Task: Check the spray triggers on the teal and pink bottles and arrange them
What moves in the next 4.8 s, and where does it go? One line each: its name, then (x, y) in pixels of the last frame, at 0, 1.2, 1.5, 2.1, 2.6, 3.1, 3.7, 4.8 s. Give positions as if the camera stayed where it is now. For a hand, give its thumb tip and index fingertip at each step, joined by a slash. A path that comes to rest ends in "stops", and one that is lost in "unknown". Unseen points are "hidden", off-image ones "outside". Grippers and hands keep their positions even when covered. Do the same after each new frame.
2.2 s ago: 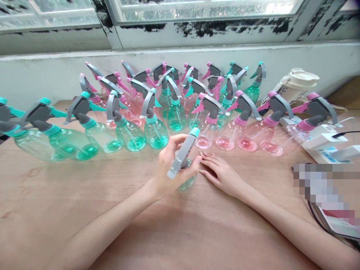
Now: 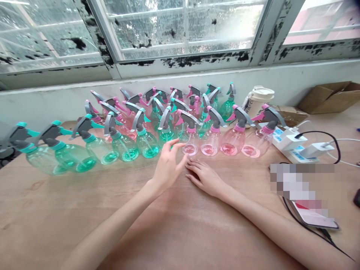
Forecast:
pink spray bottle: (190, 136) (176, 170) (175, 171) (177, 162) (176, 163) (174, 167) stops
left hand: (186, 154)/(186, 147) (176, 185)/(177, 178) (176, 179)/(161, 159) (180, 161)/(185, 140) (185, 159)/(188, 144) (185, 158)/(182, 159) (180, 162)/(187, 148) (184, 159)/(186, 152)
right hand: (188, 176)/(183, 167) (198, 165)/(198, 163) (192, 171)/(189, 168) (193, 170)/(192, 168) (195, 169)/(194, 162) (196, 168)/(194, 160) (197, 168)/(195, 162) (198, 168)/(195, 167)

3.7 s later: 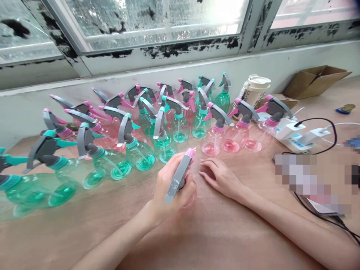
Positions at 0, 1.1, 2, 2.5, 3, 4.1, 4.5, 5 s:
left hand: (189, 176)/(195, 158) (195, 172)/(195, 163) (187, 177)/(195, 158) (192, 172)/(193, 173) (191, 174)/(194, 156) (195, 171)/(194, 170) (192, 174)/(195, 155) (192, 173)/(194, 159)

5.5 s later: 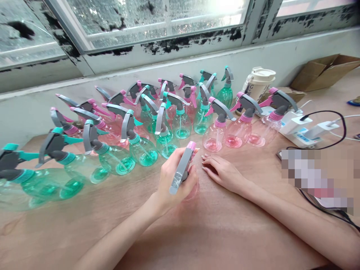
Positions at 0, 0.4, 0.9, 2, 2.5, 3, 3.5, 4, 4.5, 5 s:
pink spray bottle: (186, 174) (188, 175) (194, 173) (194, 132) stops
pink spray bottle: (217, 129) (217, 129) (217, 129) (217, 129) (217, 129) (216, 127) (222, 142) (201, 180) (185, 187) (182, 188)
left hand: (194, 168)/(197, 153) (199, 165)/(199, 159) (201, 169)/(194, 150) (195, 129)/(189, 127) (197, 143)/(191, 131) (235, 135)/(231, 123) (233, 154)/(238, 147) (212, 206)/(216, 206) (197, 183)/(193, 157) (188, 183)/(196, 166)
right hand: (206, 168)/(203, 167) (206, 169)/(203, 167) (205, 167)/(203, 166) (215, 158)/(212, 155) (217, 157)/(212, 154) (222, 169)/(225, 170) (257, 179)/(257, 176) (204, 206)/(203, 172) (193, 229)/(188, 177) (209, 162)/(207, 159)

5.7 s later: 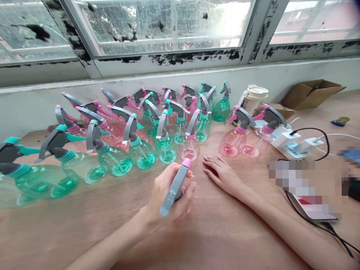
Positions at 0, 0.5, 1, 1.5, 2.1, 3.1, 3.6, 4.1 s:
pink spray bottle: (179, 194) (179, 188) (176, 183) stops
left hand: (191, 183)/(190, 179) (187, 180)/(192, 164) (183, 174)/(187, 157) (186, 176)/(189, 164) (186, 173)/(189, 167) (187, 173)/(189, 164) (187, 175)/(188, 177) (186, 175)/(188, 163)

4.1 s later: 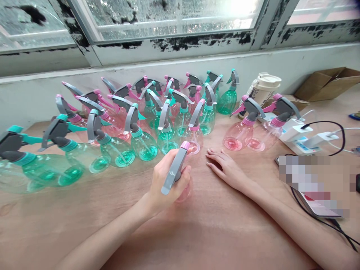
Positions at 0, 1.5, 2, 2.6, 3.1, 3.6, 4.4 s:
pink spray bottle: (179, 175) (179, 176) (180, 175) (180, 175) (179, 176) (179, 176) (191, 177)
left hand: (188, 167)/(190, 155) (190, 167)/(193, 160) (188, 167)/(190, 154) (186, 169)/(192, 157) (185, 169)/(190, 163) (187, 172)/(183, 155) (190, 173)/(187, 167)
right hand: (210, 165)/(204, 157) (210, 165)/(204, 157) (209, 165)/(205, 157) (209, 165)/(205, 158) (209, 165)/(205, 157) (210, 165)/(205, 157) (223, 154)/(219, 149)

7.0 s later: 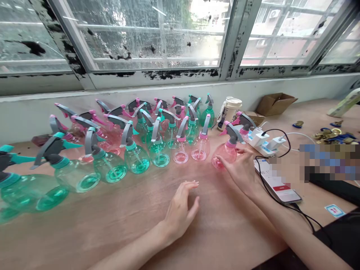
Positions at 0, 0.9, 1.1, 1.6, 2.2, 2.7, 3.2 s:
pink spray bottle: (227, 150) (183, 204) (184, 203) (178, 197) (179, 192) (178, 194) (179, 191)
left hand: (194, 198)/(198, 189) (194, 193)/(191, 173) (193, 194)/(194, 174) (185, 193)/(196, 178) (186, 185)/(192, 178) (189, 179)/(187, 189) (191, 182)/(194, 171)
right hand: (218, 156)/(236, 150) (200, 213)/(199, 191) (231, 169)/(237, 159) (196, 183)/(192, 177) (189, 189)/(183, 177) (190, 191)/(184, 179) (191, 192)/(185, 179)

